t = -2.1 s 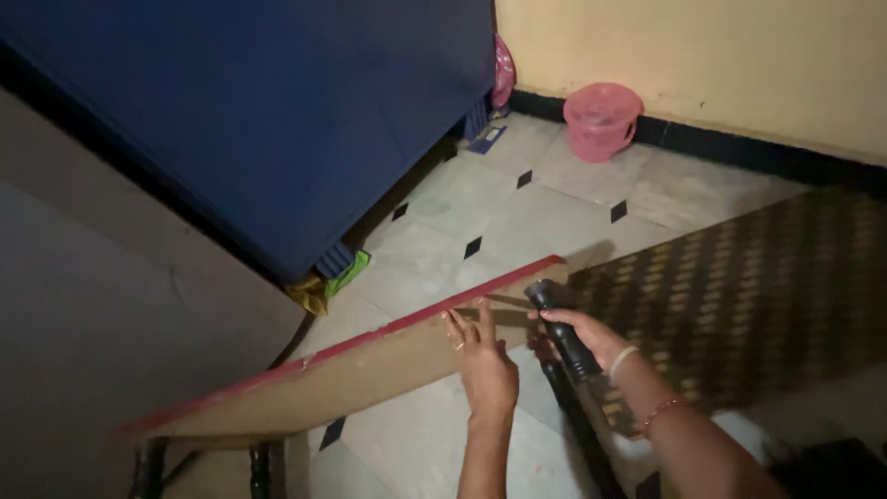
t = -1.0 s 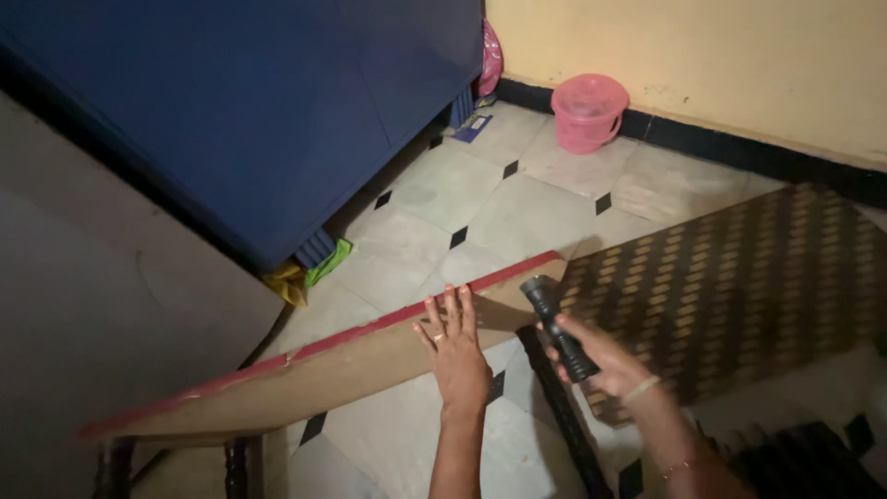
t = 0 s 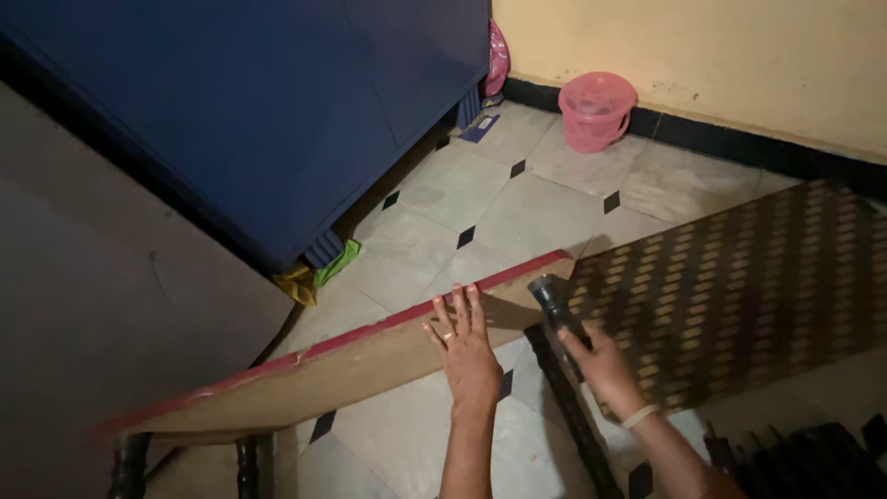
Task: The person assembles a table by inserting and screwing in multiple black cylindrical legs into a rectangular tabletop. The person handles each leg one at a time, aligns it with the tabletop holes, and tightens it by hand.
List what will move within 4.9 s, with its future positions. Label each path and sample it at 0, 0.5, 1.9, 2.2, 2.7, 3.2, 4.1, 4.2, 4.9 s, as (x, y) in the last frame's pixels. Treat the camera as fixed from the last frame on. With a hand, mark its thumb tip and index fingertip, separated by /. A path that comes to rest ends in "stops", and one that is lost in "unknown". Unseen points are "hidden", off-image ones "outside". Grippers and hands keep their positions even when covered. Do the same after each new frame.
right hand: (564, 333)/(565, 331) (565, 325)/(565, 319) (580, 310)/(544, 309) (545, 330)/(571, 280) (544, 330)/(554, 308) (545, 326)/(558, 302) (548, 321)/(556, 324) (557, 312)/(547, 322) (561, 314)/(539, 319)

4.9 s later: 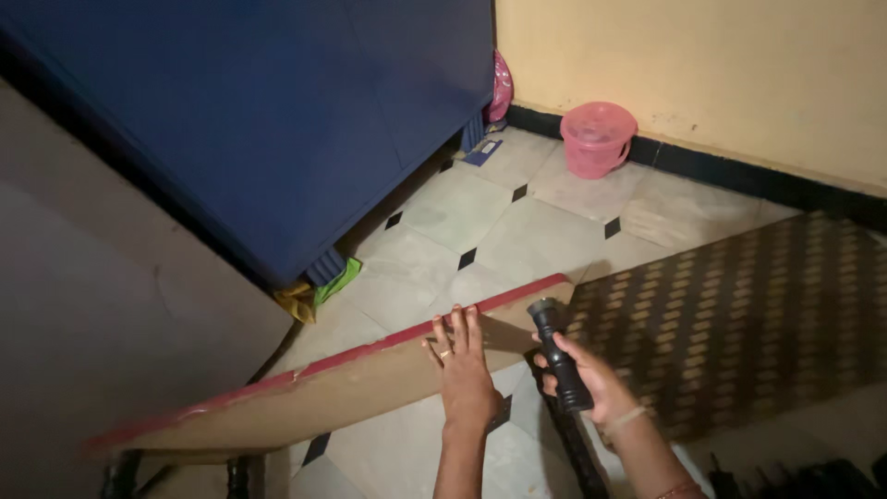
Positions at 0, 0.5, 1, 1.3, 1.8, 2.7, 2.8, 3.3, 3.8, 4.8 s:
red-edged wooden tabletop: (344, 388) (347, 386) (364, 366) (371, 363) stops
black leg segment: (560, 355) (566, 342) (586, 379) (605, 412) (704, 471) (760, 477) (740, 478) (733, 439) (740, 423) (761, 429)
left hand: (478, 388)/(467, 308) (475, 386)/(469, 307) (489, 398)/(466, 325) (542, 423)/(529, 361) (613, 474)/(616, 429) outside/(615, 494) outside outside/(588, 496) outside/(564, 471) outside/(572, 464)
right hand: (562, 334)/(540, 338) (549, 349)/(565, 319) (564, 367)/(569, 346) (578, 405)/(578, 365) (651, 448)/(654, 401) (739, 496)/(759, 476) outside/(734, 477) (718, 417)/(736, 413) (724, 413)/(725, 404) (708, 381)/(705, 370)

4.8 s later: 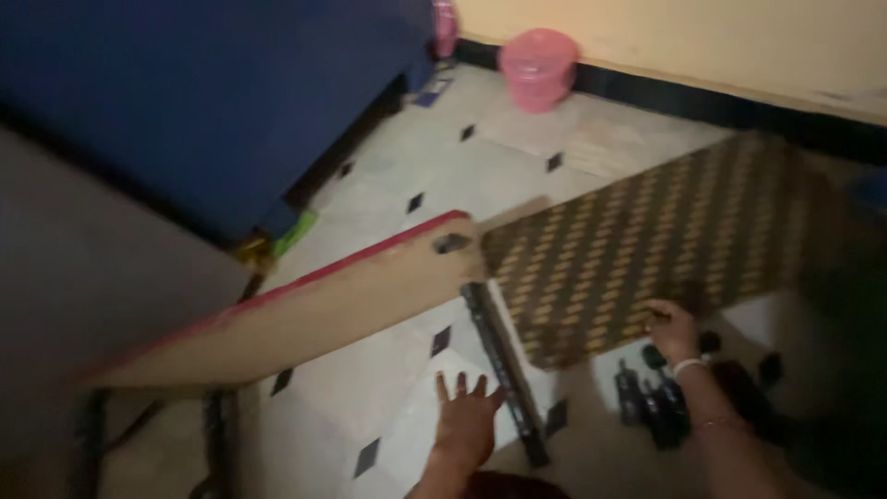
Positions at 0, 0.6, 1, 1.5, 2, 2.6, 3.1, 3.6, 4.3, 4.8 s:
red-edged wooden tabletop: (308, 319) (308, 319) (308, 319) (308, 319) (332, 306) (255, 325) (250, 345) (250, 345) (265, 339) (255, 334)
left hand: (480, 425)/(501, 389) (444, 428)/(456, 383) (410, 441)/(423, 395) (389, 416)/(378, 369) (335, 441)/(309, 395) (301, 460)/(277, 416) outside/(153, 494) outside outside outside
right hand: (643, 308)/(643, 298) (496, 309)/(491, 300) (504, 352)/(500, 346) (372, 299)/(362, 284) (362, 272)/(345, 262) (298, 275)/(274, 269) (222, 458)/(163, 459) outside outside outside

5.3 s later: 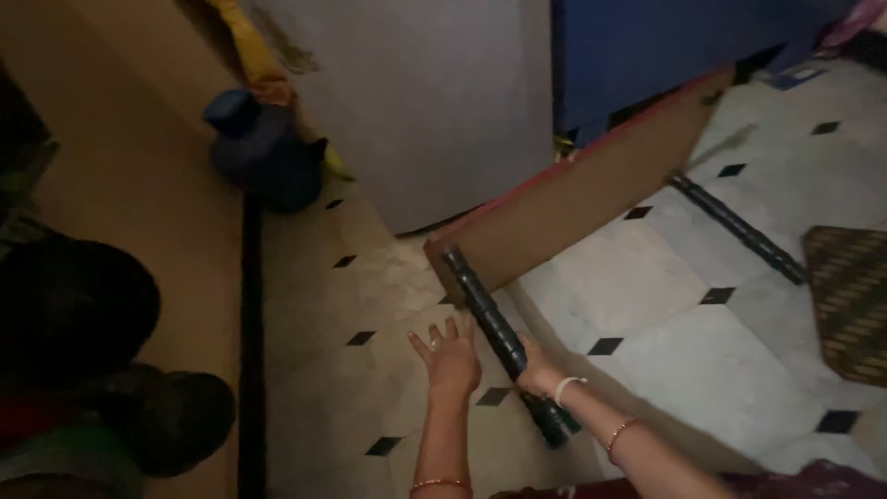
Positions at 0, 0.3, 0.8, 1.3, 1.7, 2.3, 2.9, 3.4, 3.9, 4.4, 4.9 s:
red-edged wooden tabletop: (582, 194) (577, 193) (598, 179) (598, 185) (600, 187) (598, 187) (600, 189) (599, 184) (601, 184) (600, 179) (595, 184)
black leg segment: (545, 395) (605, 385) (758, 347) (739, 347) (761, 361) (738, 364) (730, 352) (752, 355) (746, 358) (746, 351) (742, 352)
black leg segment: (499, 333) (548, 328) (679, 307) (673, 298) (688, 302) (681, 308) (666, 303) (667, 305) (669, 303) (666, 300) (658, 304)
left hand: (459, 364)/(466, 316) (466, 358)/(477, 317) (529, 341)/(544, 301) (665, 338)/(635, 337) (653, 312)/(649, 318) (649, 314)/(638, 323) (653, 311)/(658, 327) (643, 309)/(654, 329) (640, 306)/(653, 321) (652, 312)/(654, 318) (642, 314)/(642, 315)
right hand: (519, 386)/(513, 333) (568, 372)/(564, 321) (717, 347)/(711, 312) (745, 365)/(749, 337) (737, 393)/(735, 379) (721, 380)/(713, 353) (723, 380)/(710, 351) (717, 373)/(710, 349) (721, 370)/(716, 363) (722, 368)/(717, 362) (721, 348)/(710, 352)

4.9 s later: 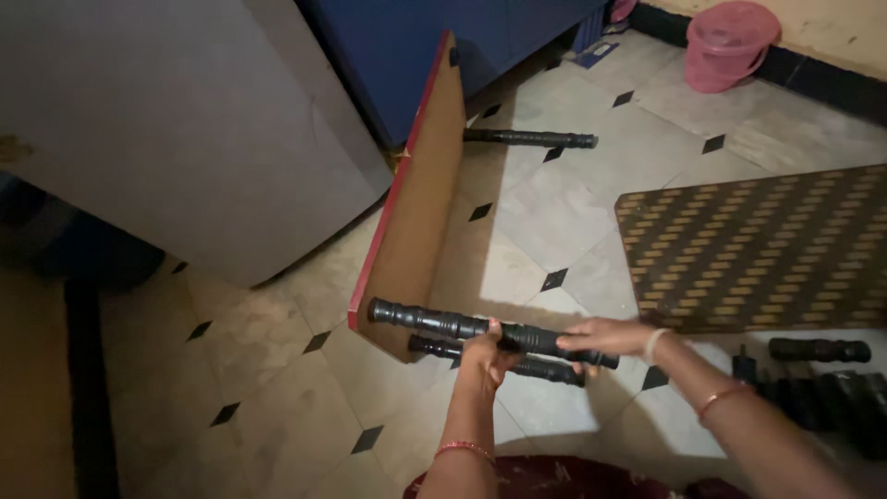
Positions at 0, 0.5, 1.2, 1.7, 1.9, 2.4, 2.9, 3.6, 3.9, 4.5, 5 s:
black leg segment: (570, 348) (573, 350) (583, 340) (577, 331) (586, 325) (705, 310) (752, 396) (736, 383) (721, 385) (740, 372) (736, 371)
black leg segment: (474, 330) (477, 330) (479, 324) (477, 328) (479, 328) (517, 331) stops
left hand: (497, 321)/(500, 321) (496, 323)/(497, 324) (498, 317)/(509, 330) (496, 318)/(502, 323) (496, 317)/(504, 324) (569, 331)/(564, 342) (600, 378)/(580, 353) (586, 376)/(579, 346) (562, 352)/(560, 322) (507, 335)/(506, 309) (511, 335)/(509, 311)
right hand: (556, 346)/(556, 347) (565, 361)/(567, 353) (561, 353)/(564, 328) (580, 343)/(569, 322) (586, 350)/(583, 322) (688, 327)/(693, 315) (712, 410)/(739, 394) (715, 406)/(719, 392) (707, 404)/(714, 383) (708, 398)/(707, 374) (709, 402)/(704, 373)

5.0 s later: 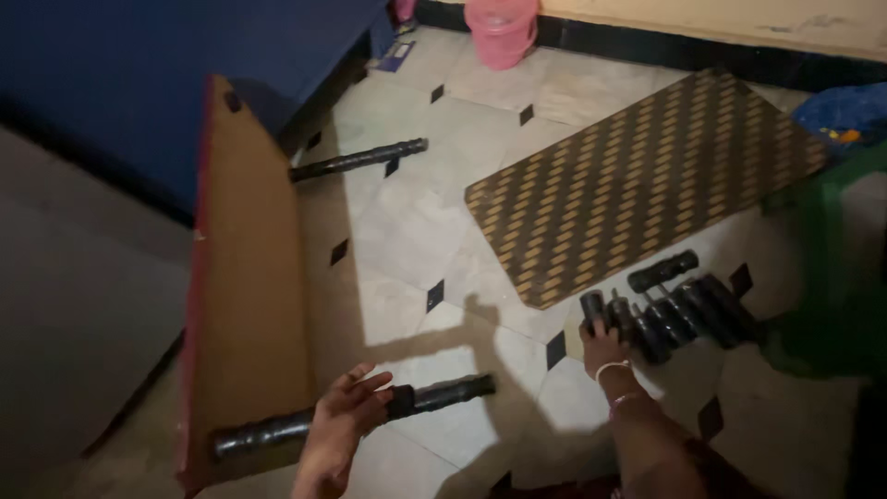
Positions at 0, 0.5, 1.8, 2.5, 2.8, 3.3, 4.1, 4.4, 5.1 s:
black leg segment: (597, 319) (587, 306) (512, 370) stops
black leg segment: (363, 410) (363, 410) (335, 421) (332, 429) (356, 427) (350, 420) (340, 428) stops
left hand: (376, 399)/(371, 370) (331, 424)/(340, 422) (334, 387)/(338, 388) (342, 392)/(350, 391) (346, 391)/(358, 394) (343, 391)/(351, 391) (340, 392)/(345, 392) stops
right hand: (594, 349)/(582, 324) (562, 319)/(560, 300) (398, 417)/(400, 407) (394, 420)/(400, 415) (416, 410)/(390, 373) (406, 409)/(405, 372) (398, 422)/(399, 413) (399, 421)/(382, 380) (386, 404)/(396, 397)

